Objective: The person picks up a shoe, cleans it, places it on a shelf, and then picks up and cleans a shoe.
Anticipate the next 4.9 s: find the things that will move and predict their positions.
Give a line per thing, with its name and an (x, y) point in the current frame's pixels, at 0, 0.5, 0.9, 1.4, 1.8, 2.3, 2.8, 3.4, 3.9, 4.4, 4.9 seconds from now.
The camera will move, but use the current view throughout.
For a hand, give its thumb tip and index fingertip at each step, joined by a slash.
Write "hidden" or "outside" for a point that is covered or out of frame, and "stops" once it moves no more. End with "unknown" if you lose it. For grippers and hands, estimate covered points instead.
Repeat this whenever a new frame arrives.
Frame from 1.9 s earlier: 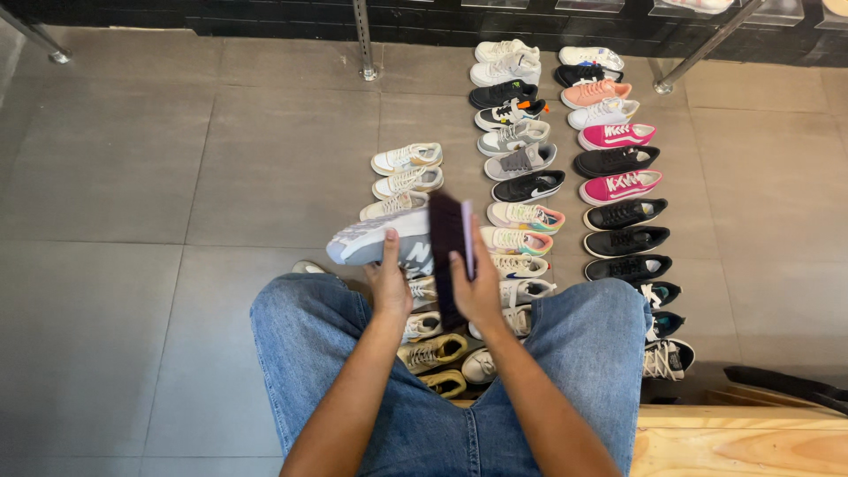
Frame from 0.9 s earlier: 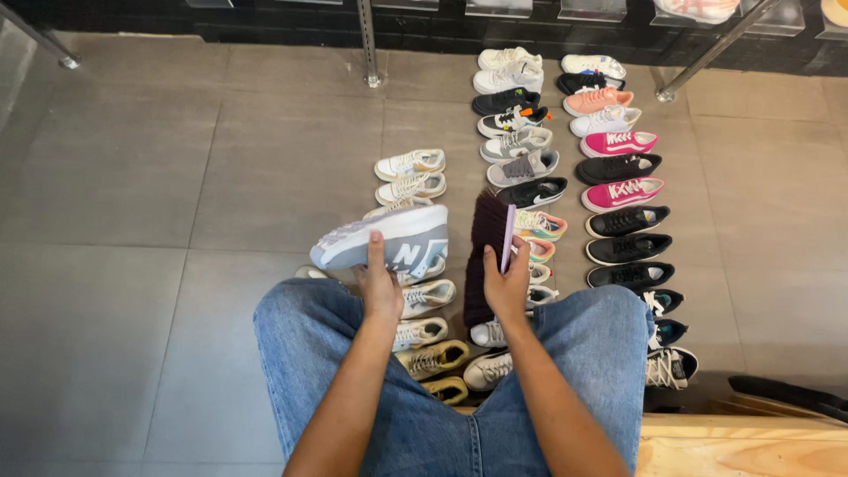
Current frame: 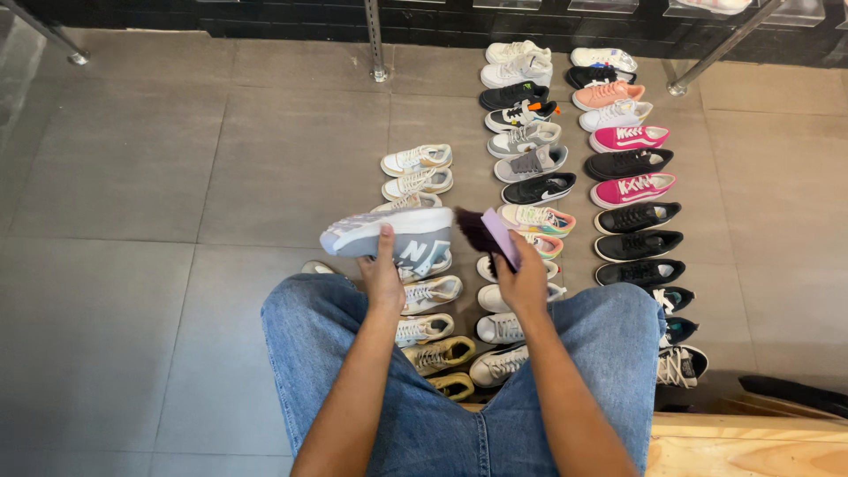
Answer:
grey and light blue sneaker: (392, 240) (396, 243) (404, 242) (394, 237) (395, 242) (394, 239) (391, 246) (451, 258) (442, 263) (389, 229) (446, 253)
lilac brush with dark bristles: (488, 237) (503, 248) (442, 272) (423, 265) (440, 261) (449, 275) (494, 269) (497, 281) (486, 266) (445, 280) (467, 172)
left hand: (394, 228)/(367, 237) (366, 229)/(366, 234) (397, 232)/(383, 242) (367, 230)/(371, 243) (379, 227)/(376, 242) (408, 231)/(390, 245) (329, 230)/(369, 229) (413, 219)/(424, 227) (440, 257)/(436, 246) (389, 231)/(384, 228) (450, 271)/(437, 249)
right hand: (500, 264)/(511, 240) (510, 264)/(514, 245) (467, 293)/(455, 263) (438, 289)/(444, 270) (436, 279)/(452, 252) (451, 270)/(463, 227) (493, 255)/(517, 235) (493, 268)/(481, 265) (476, 260)/(485, 255) (447, 294)/(456, 246) (467, 167)/(499, 100)

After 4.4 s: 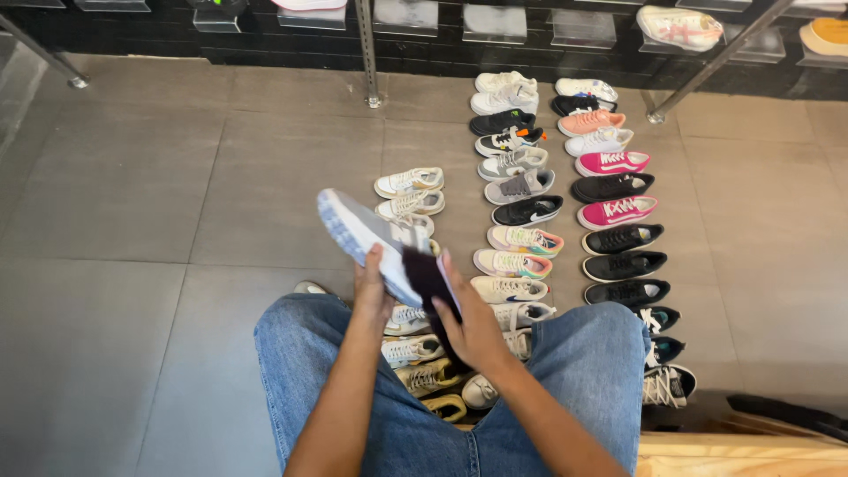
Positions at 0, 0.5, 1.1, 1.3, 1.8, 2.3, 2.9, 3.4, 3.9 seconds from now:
grey and light blue sneaker: (380, 245) (436, 268) (381, 245) (419, 257) (378, 245) (394, 251) (423, 254) (403, 236) (402, 240)
lilac brush with dark bristles: (435, 294) (454, 190) (439, 291) (449, 224) (445, 300) (480, 288) (467, 273) (448, 271) (447, 304)
left hand: (381, 247)/(376, 244) (440, 286)/(428, 265) (390, 249)/(373, 246) (443, 273)/(419, 249) (391, 245)/(371, 246) (389, 233)/(383, 239) (444, 251)/(413, 239) (418, 226)/(386, 228) (394, 235)/(387, 229)
right hand: (436, 307)/(445, 261) (454, 185)/(483, 123) (440, 297)/(450, 254) (451, 229)/(473, 180) (446, 309)/(453, 263) (482, 277)/(503, 245) (470, 281)/(489, 235) (452, 280)/(465, 234) (448, 308)/(462, 263)

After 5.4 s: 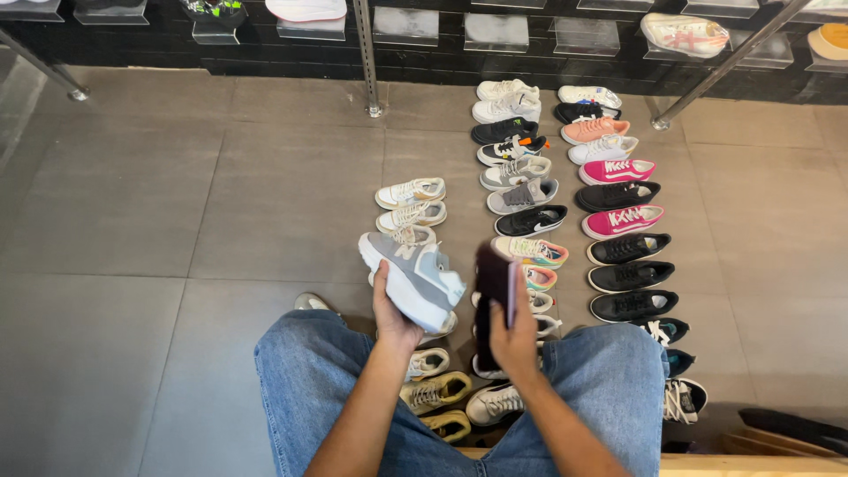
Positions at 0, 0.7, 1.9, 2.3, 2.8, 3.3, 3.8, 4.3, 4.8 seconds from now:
grey and light blue sneaker: (413, 278) (458, 282) (438, 285) (444, 287) (448, 319) (443, 311) (437, 321) (431, 309) (414, 300)
lilac brush with dark bristles: (496, 305) (517, 286) (503, 285) (501, 297) (532, 282) (500, 299) (503, 308) (512, 288) (461, 325)
left hand: (385, 256)/(408, 260) (473, 320)/(441, 253) (457, 284)/(417, 260) (467, 296)/(429, 259) (437, 300)/(446, 278) (413, 278)/(448, 284) (427, 279)/(442, 268) (417, 283)/(419, 263) (404, 277)/(407, 259)
right hand: (498, 310)/(522, 273) (520, 288)/(554, 249) (518, 274)/(541, 243) (521, 275)/(524, 254) (547, 272)/(562, 242) (505, 288)/(518, 252) (520, 289)/(528, 263) (525, 287)/(550, 257) (472, 304)/(480, 268)

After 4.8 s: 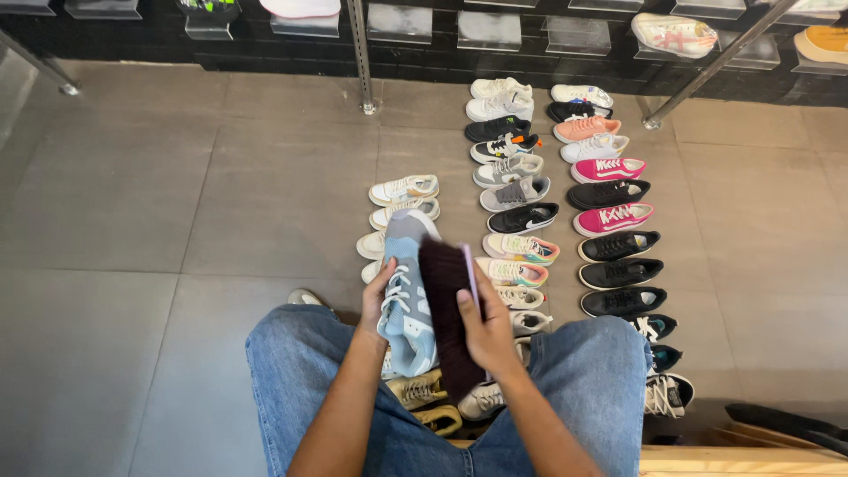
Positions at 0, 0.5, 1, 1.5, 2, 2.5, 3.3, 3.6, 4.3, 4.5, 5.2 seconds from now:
grey and light blue sneaker: (408, 294) (408, 290) (412, 290) (408, 290) (398, 278) (400, 288) (412, 297) (416, 302) (423, 291) (427, 276) (424, 274)
lilac brush with dark bristles: (452, 315) (469, 296) (465, 317) (461, 297) (461, 311) (464, 296) (482, 291) (483, 290) (492, 278) (503, 277) (493, 284)
left hand: (399, 272)/(402, 255) (386, 269)/(384, 249) (392, 268)/(393, 250) (391, 265)/(390, 246) (372, 263)/(391, 256) (374, 265)/(395, 262) (401, 270)/(404, 253) (408, 270)/(409, 249) (443, 287)/(419, 256) (440, 289)/(421, 254) (418, 271)/(390, 257)
right hand: (463, 294)/(471, 260) (478, 286)/(491, 252) (485, 292)/(485, 269) (462, 294)/(471, 260) (467, 289)/(473, 261) (467, 288)/(481, 250) (496, 281)/(512, 248) (499, 277)/(512, 250) (498, 272)/(515, 240) (508, 269)/(524, 238) (498, 272)/(505, 255)

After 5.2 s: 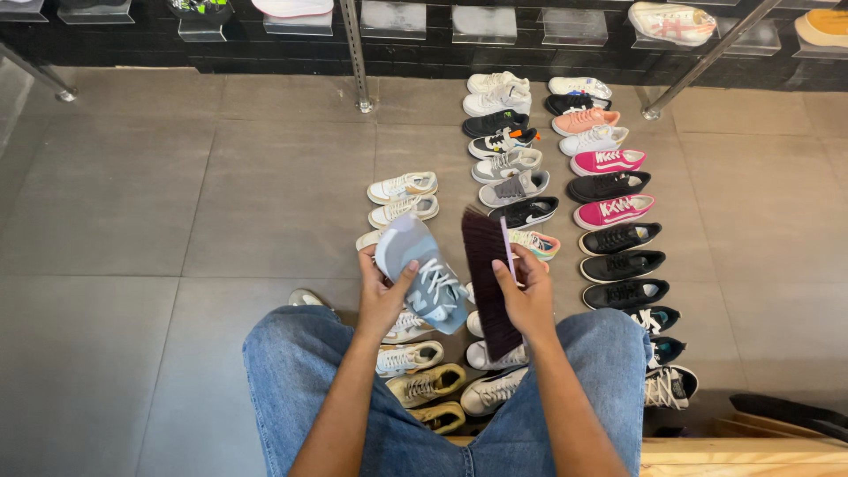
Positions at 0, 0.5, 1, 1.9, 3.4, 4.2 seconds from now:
grey and light blue sneaker: (421, 273) (396, 256) (420, 247) (455, 207) hidden hidden
lilac brush with dark bristles: (492, 282) (450, 276) (506, 261) (537, 280) hidden hidden
left hand: (415, 270)/(387, 256) (412, 252)/(374, 254) (407, 261)/(386, 259) (386, 215)/(408, 207) unknown
right hand: (496, 270)/(503, 253) (455, 287)/(475, 267) (511, 261)/(532, 255) (554, 239)/(521, 275) unknown

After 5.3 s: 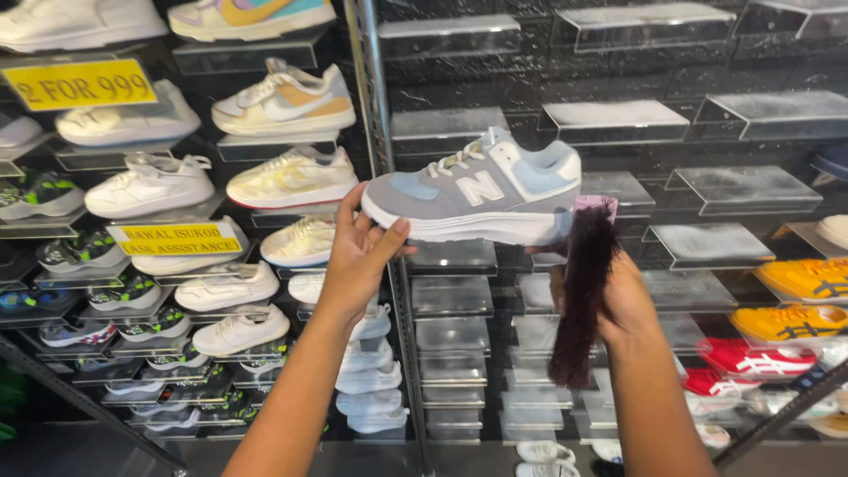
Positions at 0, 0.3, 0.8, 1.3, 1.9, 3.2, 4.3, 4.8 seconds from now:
grey and light blue sneaker: (473, 193) (471, 103) (483, 18) outside outside outside outside outside
lilac brush with dark bristles: (584, 291) (582, 194) (581, 114) (575, 84) (553, 83) (543, 107) hidden hidden
left hand: (405, 230)/(371, 193) (408, 138)/(363, 107) (444, 63)/(387, 9) (434, 42)/outside (416, 39)/(421, 9) (440, 74)/(438, 27) unknown
right hand: (585, 236)/(563, 246) (582, 154)/(575, 150) (580, 86)/(573, 79) (577, 55)/(569, 40) (551, 54)/(542, 31) (531, 80)/(534, 5) unknown

